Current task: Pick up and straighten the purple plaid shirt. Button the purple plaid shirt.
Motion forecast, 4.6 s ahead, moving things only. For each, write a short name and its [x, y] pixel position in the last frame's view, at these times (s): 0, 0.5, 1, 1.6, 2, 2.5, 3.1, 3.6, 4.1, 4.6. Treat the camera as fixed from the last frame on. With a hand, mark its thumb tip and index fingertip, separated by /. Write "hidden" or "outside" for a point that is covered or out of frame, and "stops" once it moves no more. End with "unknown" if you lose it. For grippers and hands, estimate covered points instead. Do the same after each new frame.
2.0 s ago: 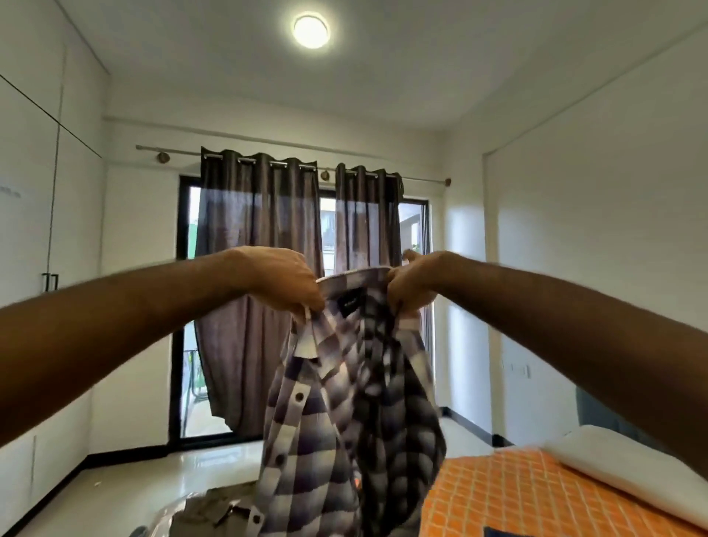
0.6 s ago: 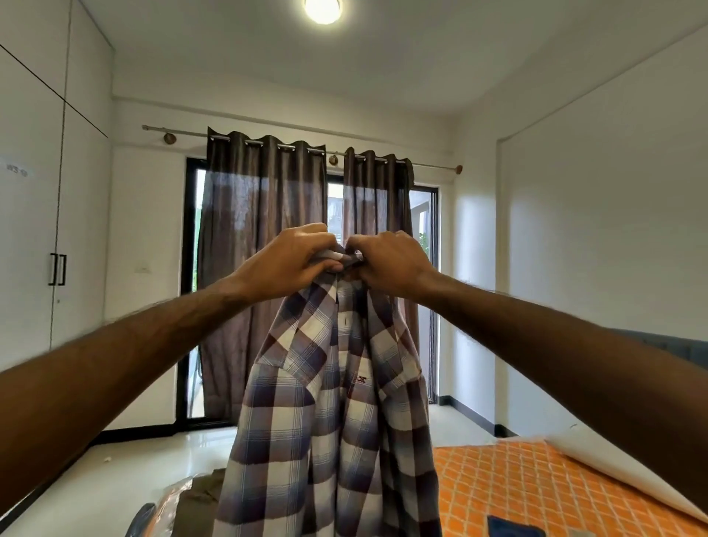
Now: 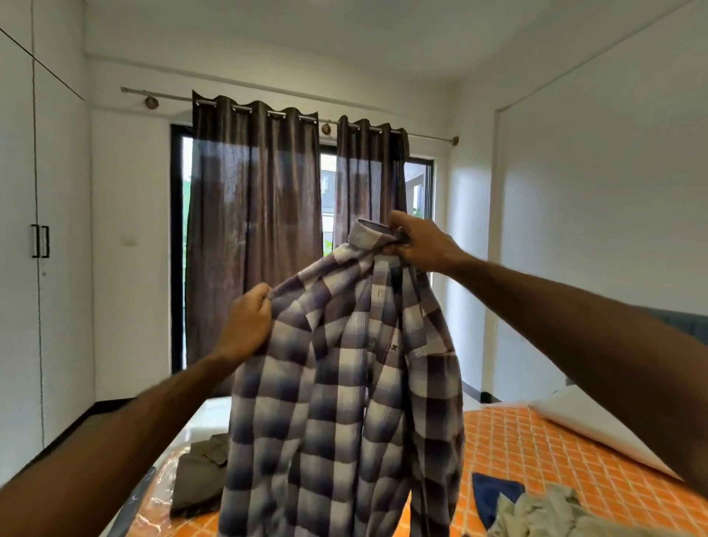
purple plaid shirt: [343, 393] [317, 398] [315, 474] outside outside outside outside outside outside outside
navy blue garment: [492, 495] [492, 495] [492, 495] [492, 495] outside outside outside stops
left hand: [266, 297]/[272, 308] [239, 319]/[236, 318] [203, 377]/[207, 372] [274, 523]/[282, 505] outside outside outside outside outside outside
right hand: [381, 250]/[388, 237] [419, 258]/[405, 257] [393, 325]/[385, 324] [380, 514]/[395, 494] outside outside outside [460, 520]/[458, 527] outside outside

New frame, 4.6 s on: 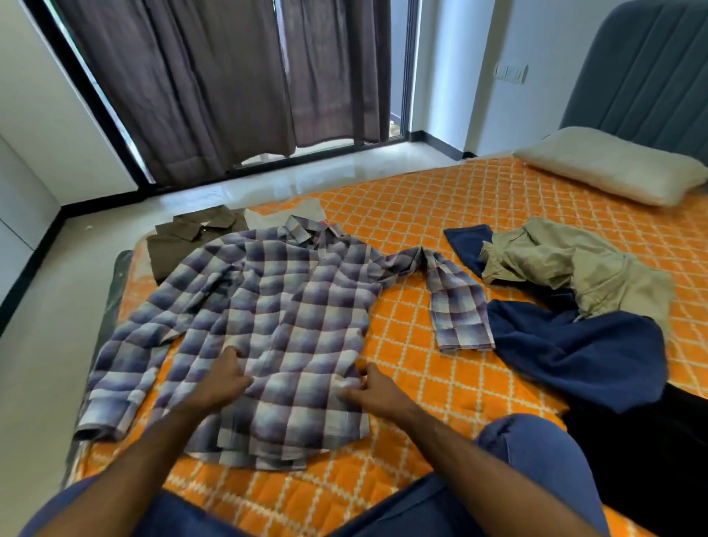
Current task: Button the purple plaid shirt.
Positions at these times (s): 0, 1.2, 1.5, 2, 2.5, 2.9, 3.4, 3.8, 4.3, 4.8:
purple plaid shirt: [282, 332] [322, 349] [323, 345] [319, 341] [326, 344] [329, 338] stops
left hand: [252, 377]/[242, 361] [332, 451]/[334, 434] [351, 419]/[344, 377] [387, 405]/[362, 391] [380, 395]/[373, 389] [335, 378]/[327, 377] [348, 384]/[350, 382] [349, 389]/[348, 384] [344, 389]/[342, 381] [348, 404]/[345, 394]
right hand: [335, 393]/[349, 375] [362, 404]/[359, 401] [348, 392]/[351, 394] [428, 364]/[426, 366] [405, 365]/[408, 368] [351, 385]/[353, 387] [348, 386]/[350, 389] [365, 373]/[368, 376] [354, 391]/[354, 389] [352, 398]/[352, 396]

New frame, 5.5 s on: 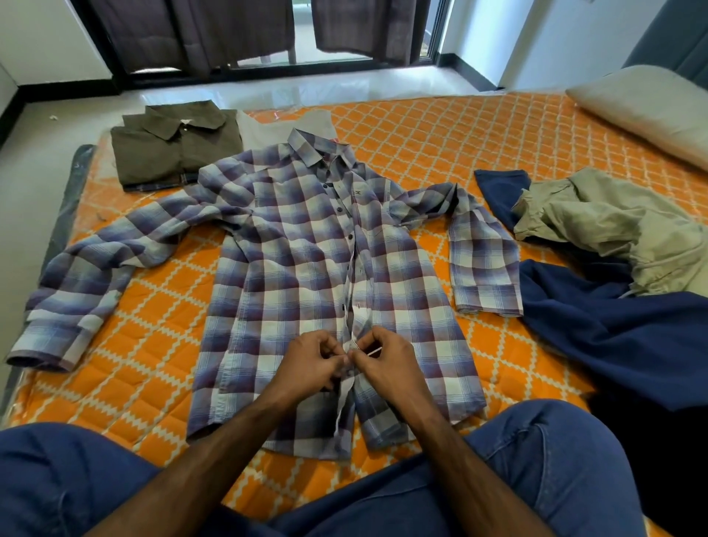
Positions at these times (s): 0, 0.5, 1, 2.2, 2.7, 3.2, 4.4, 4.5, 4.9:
left hand: [346, 356]/[341, 356] [343, 352]/[344, 355] [341, 356]/[339, 355] [344, 345]/[345, 334] [342, 346]/[339, 328] [335, 301]/[343, 286] [362, 310]/[359, 305] [361, 310]/[358, 305] [357, 307]/[354, 302]
right hand: [352, 346]/[354, 349] [352, 355]/[350, 350] [362, 360]/[351, 357] [355, 348]/[355, 350] [356, 349]/[354, 352] [350, 305]/[350, 302] [369, 307]/[369, 302] [366, 308]/[365, 307] [361, 305]/[366, 306]

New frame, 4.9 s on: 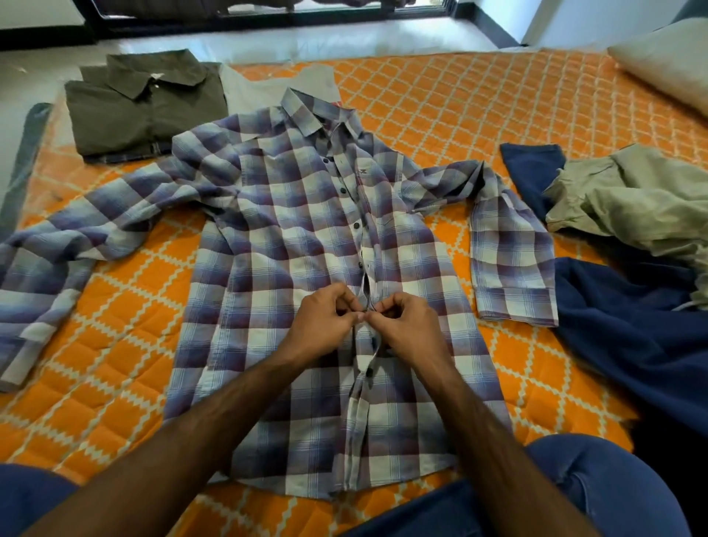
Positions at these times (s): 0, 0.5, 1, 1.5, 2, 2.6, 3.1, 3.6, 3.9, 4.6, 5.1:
left hand: [362, 313]/[359, 307] [355, 310]/[355, 308] [354, 309]/[354, 305] [361, 304]/[358, 306] [354, 303]/[352, 303] [350, 305]/[340, 294] [344, 279]/[361, 262] [349, 266]/[354, 262] [354, 273]/[354, 267] [367, 261]/[362, 261] [366, 264]/[366, 263]
right hand: [367, 312]/[373, 313] [366, 312]/[364, 309] [365, 312]/[362, 310] [359, 309]/[362, 314] [358, 312]/[362, 312] [362, 315]/[363, 314] [366, 269]/[369, 265] [354, 269]/[370, 256] [355, 273]/[371, 252] [386, 251]/[387, 260] [377, 262]/[380, 264]

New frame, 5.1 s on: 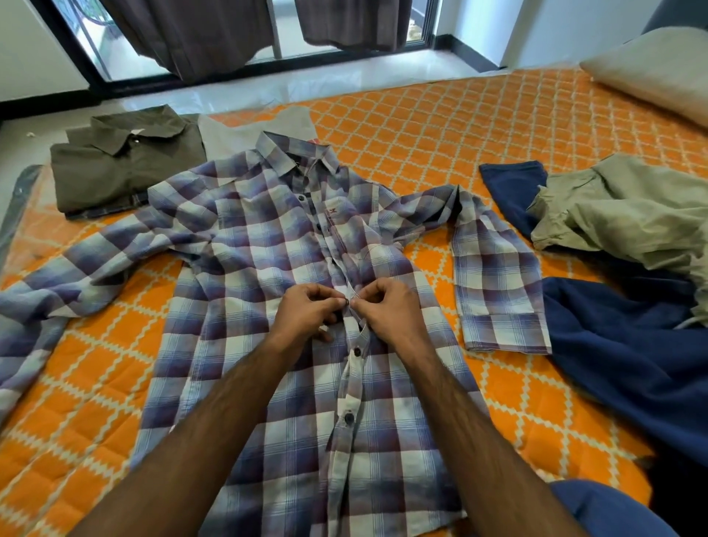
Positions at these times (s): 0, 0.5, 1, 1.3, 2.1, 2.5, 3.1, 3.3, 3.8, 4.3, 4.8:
left hand: [342, 300]/[342, 300] [340, 303]/[340, 301] [336, 303]/[338, 302] [339, 299]/[337, 303] [334, 305]/[328, 296] [315, 272]/[325, 263] [339, 266]/[331, 260] [337, 266]/[333, 265] [330, 263]/[329, 262] [329, 267]/[328, 262] [328, 269]/[330, 262]
right hand: [354, 298]/[357, 300] [353, 299]/[348, 298] [341, 303]/[347, 302] [339, 310]/[345, 303] [338, 305]/[343, 309] [355, 274]/[349, 268] [348, 263]/[348, 263] [345, 262]/[349, 263] [338, 264]/[341, 264] [343, 262]/[338, 264] [345, 264]/[340, 266]

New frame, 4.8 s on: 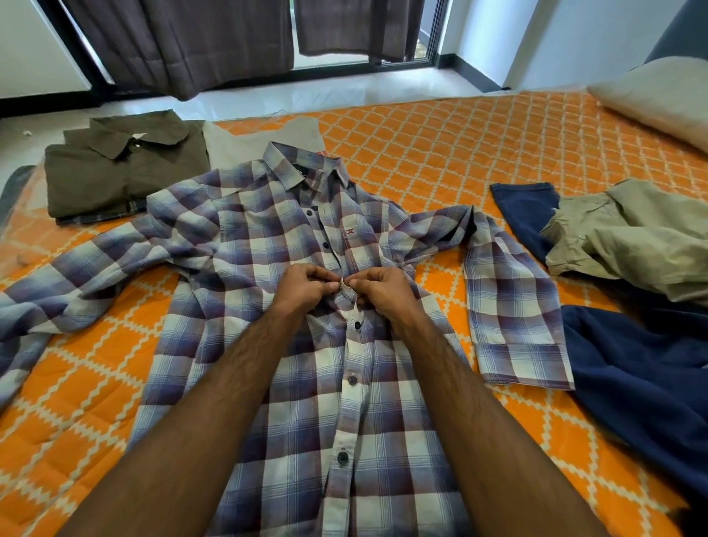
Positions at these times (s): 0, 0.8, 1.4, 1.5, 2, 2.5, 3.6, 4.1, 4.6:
purple plaid shirt: [310, 332] [308, 334] [308, 333] [308, 334] [312, 311] [312, 297] stops
left hand: [335, 287]/[338, 280] [341, 277]/[336, 284] [333, 286]/[318, 280] [332, 289]/[313, 279] [305, 241]/[314, 230] [326, 258]/[318, 253] [324, 249]/[329, 251] [323, 248]/[328, 250] [327, 242]/[326, 251]
right hand: [354, 284]/[347, 285] [336, 288]/[345, 286] [337, 290]/[344, 291] [341, 288]/[345, 289] [330, 239]/[337, 237] [342, 252]/[339, 250] [336, 245]/[332, 250] [330, 251]/[330, 250] [324, 248]/[331, 252]

